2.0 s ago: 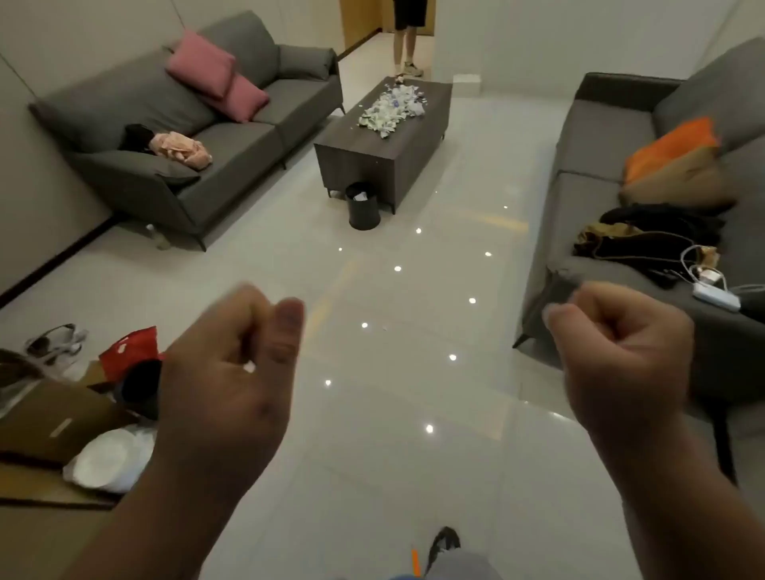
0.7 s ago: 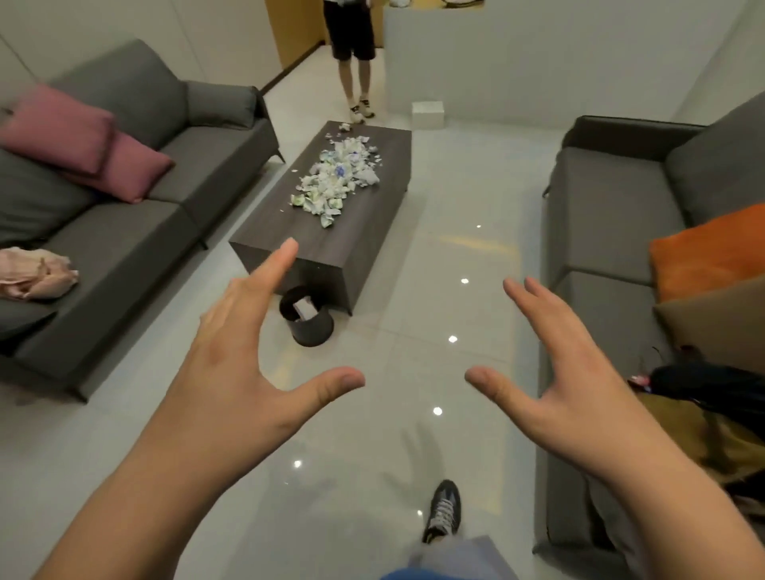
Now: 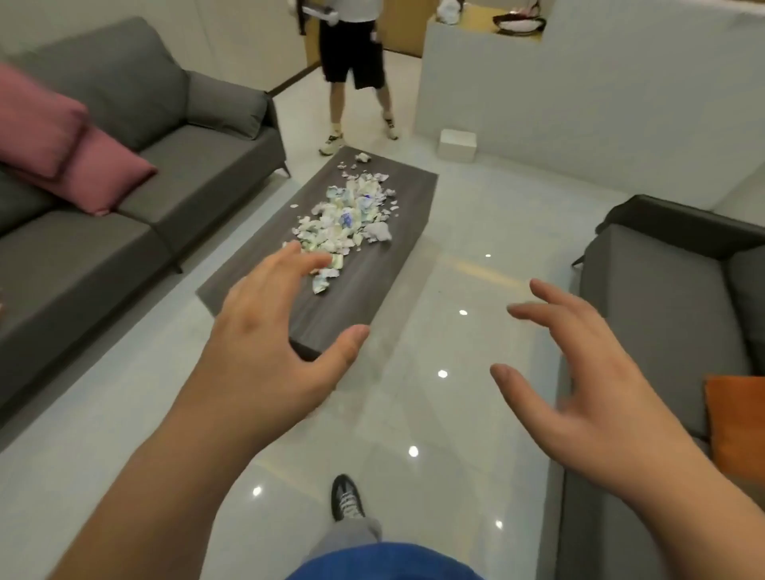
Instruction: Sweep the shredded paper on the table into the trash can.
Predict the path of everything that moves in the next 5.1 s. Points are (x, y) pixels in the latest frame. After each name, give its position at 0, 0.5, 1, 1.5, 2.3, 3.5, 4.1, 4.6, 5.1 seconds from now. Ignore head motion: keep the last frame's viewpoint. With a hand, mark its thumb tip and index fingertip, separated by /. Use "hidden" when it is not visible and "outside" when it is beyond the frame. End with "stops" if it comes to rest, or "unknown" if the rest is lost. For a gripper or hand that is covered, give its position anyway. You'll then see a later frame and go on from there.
small crumpled blue-white paper piece: (319, 285) (319, 285) (319, 285) (319, 285) (324, 281) (275, 364) hidden hidden hidden
green paper cup with crumpled tissue: hidden hidden (317, 256) (317, 256) (317, 256) (317, 256) (317, 256) (319, 253) (298, 271)
left hand: (368, 334)/(339, 257) (392, 112)/(393, 88) (383, 84)/(376, 67) (308, 122)/(298, 109) (335, 265)/(315, 275) (268, 349)/(260, 366) (336, 251)/(311, 241) (325, 254)/(314, 252) (299, 272)/(293, 270)
right hand: (501, 375)/(506, 315) (508, 147)/(517, 110) (440, 90)/(433, 72) (359, 100)/(349, 90) (342, 277)/(360, 277) stops

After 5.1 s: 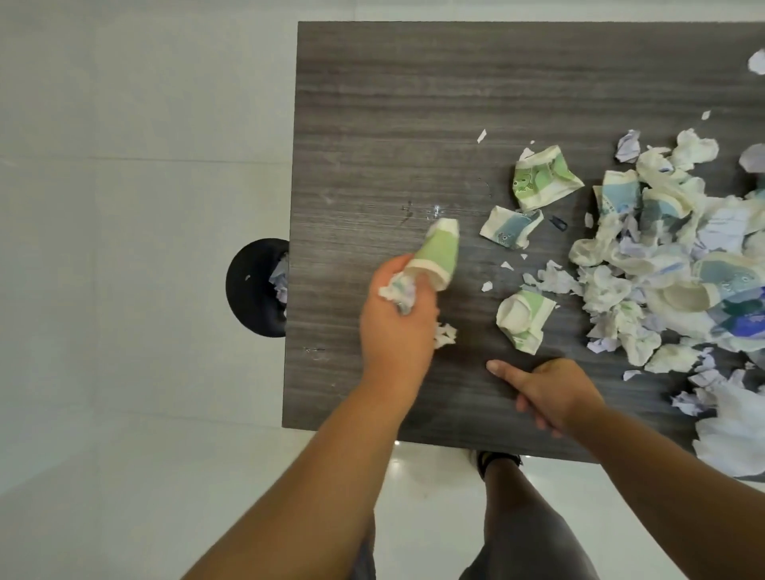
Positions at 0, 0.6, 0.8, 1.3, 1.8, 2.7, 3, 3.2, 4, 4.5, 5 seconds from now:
green paper cup with crumpled tissue: (422, 273) (265, 302) (279, 299) hidden hidden hidden hidden hidden hidden hidden hidden
bunch of crushed green paper cups: (525, 319) (525, 319) (525, 319) (531, 315) (522, 220) (453, 238) (278, 300) (264, 290) (281, 272) stops
left hand: (421, 276)/(416, 257) (261, 271)/(259, 288) (247, 270)/(242, 276) (543, 348)/(534, 291) (536, 246)/(518, 200) (452, 259)/(431, 237) (263, 309)/(244, 311) (247, 294)/(233, 302) (400, 382)/(351, 357) (402, 383)/(346, 351) (404, 381)/(348, 349)
right hand: (490, 359)/(524, 411) (487, 362)/(525, 410) (486, 359)/(521, 409) (515, 380)/(521, 413) (490, 357)/(518, 407) (486, 365)/(524, 408) (448, 356)/(465, 400) (353, 333)/(387, 384) (438, 331)/(436, 358) (664, 292)/outside (696, 307)/(756, 277)

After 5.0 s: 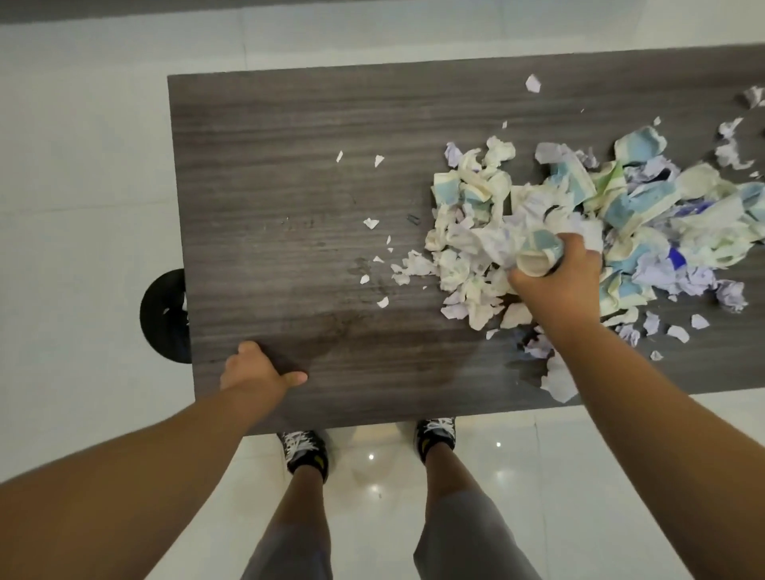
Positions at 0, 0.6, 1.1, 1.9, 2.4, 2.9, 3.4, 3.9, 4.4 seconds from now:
blue paper cup with white paper wad: (532, 248) (447, 251) (150, 291) (176, 311) stops
white tissue with mixed paper scraps: (557, 378) (557, 378) (557, 378) (557, 378) (557, 378) (545, 346) (601, 286) (543, 292) (540, 290)
left hand: (307, 375)/(254, 356) (306, 375)/(263, 360) (128, 372)/(146, 355) (139, 370)/(147, 372) (324, 372)/(296, 370) stops
right hand: (512, 269)/(550, 241) (393, 270)/(426, 228) (90, 319)/(108, 288) (153, 322)/(156, 327) (450, 329)/(449, 320) (533, 353)/(553, 336) (584, 294)/(610, 262) (531, 314)/(538, 288) (541, 290)/(562, 237)

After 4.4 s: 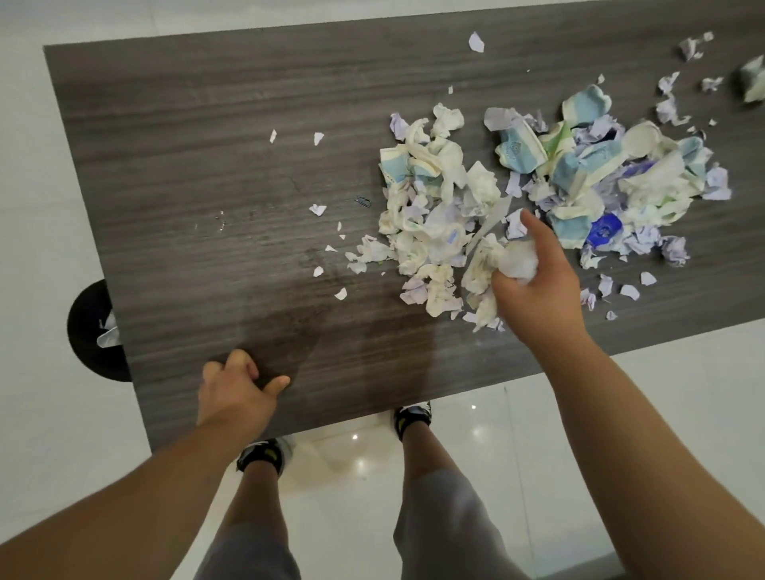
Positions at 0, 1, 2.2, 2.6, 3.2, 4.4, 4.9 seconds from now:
white tissue with mixed paper scraps: (500, 268) (420, 172) outside (9, 385) (51, 351) (118, 324) hidden
wad of white tissue and scraps: (428, 245) (428, 245) (428, 245) (428, 245) (428, 245) (428, 245) (405, 247)
left hand: (285, 377)/(254, 380) (284, 372)/(255, 376) outside/(29, 373) unknown
right hand: (500, 268)/(518, 211) (402, 192)/(417, 167) unknown

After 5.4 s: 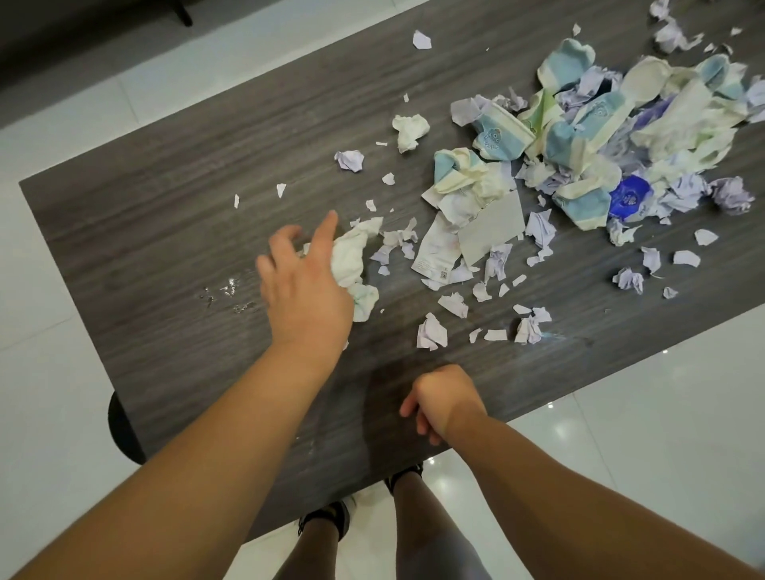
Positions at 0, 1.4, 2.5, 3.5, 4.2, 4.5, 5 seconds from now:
wad of white tissue and scraps: (347, 268) (407, 244) (38, 448) (150, 407) (140, 417) stops
left hand: (320, 288)/(329, 214) (416, 257)/(406, 254) (30, 428)/(63, 445) (137, 433)/(137, 410) (194, 453)/(182, 448) (307, 383)/(267, 369) (306, 374)/(259, 367)
right hand: (420, 401)/(404, 419) (423, 399)/(404, 420) (156, 414)/(148, 446) (162, 409)/(132, 452) (211, 388)/(197, 414) (393, 306)/(384, 317) (420, 176)/(490, 142)

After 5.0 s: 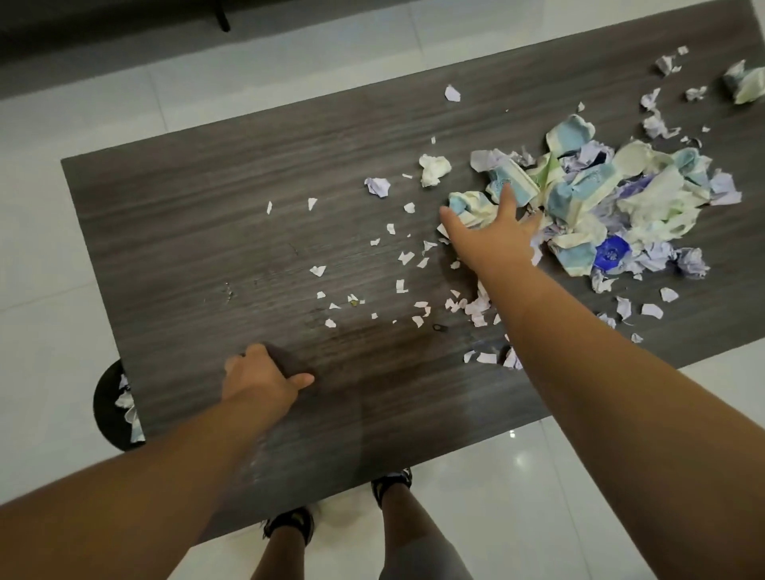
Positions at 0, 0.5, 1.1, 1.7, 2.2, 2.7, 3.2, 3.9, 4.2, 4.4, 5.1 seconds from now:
bunch of crushed blue cups and paper: (477, 214) (451, 252) (473, 168) (445, 174) (443, 196) (398, 316) (175, 414) (135, 418) (139, 393) stops
left hand: (311, 375)/(265, 364) (311, 378)/(265, 365) (311, 378)/(264, 363) (311, 376)/(266, 362) (311, 375)/(268, 360) (314, 372)/(272, 359) (139, 419)/(158, 408) (100, 415)/(115, 424) (93, 407)/(117, 403) (112, 419)/(121, 405) (212, 404)/(201, 407)
right hand: (442, 211)/(502, 190) (446, 268)/(448, 241) (481, 182)/(480, 154) (375, 183)/(425, 142) (442, 205)/(426, 184) (400, 302)/(387, 276) (158, 416)/(140, 403) (129, 411)/(142, 403) (133, 378)/(147, 359) (131, 387)/(148, 370) (278, 385)/(284, 385)

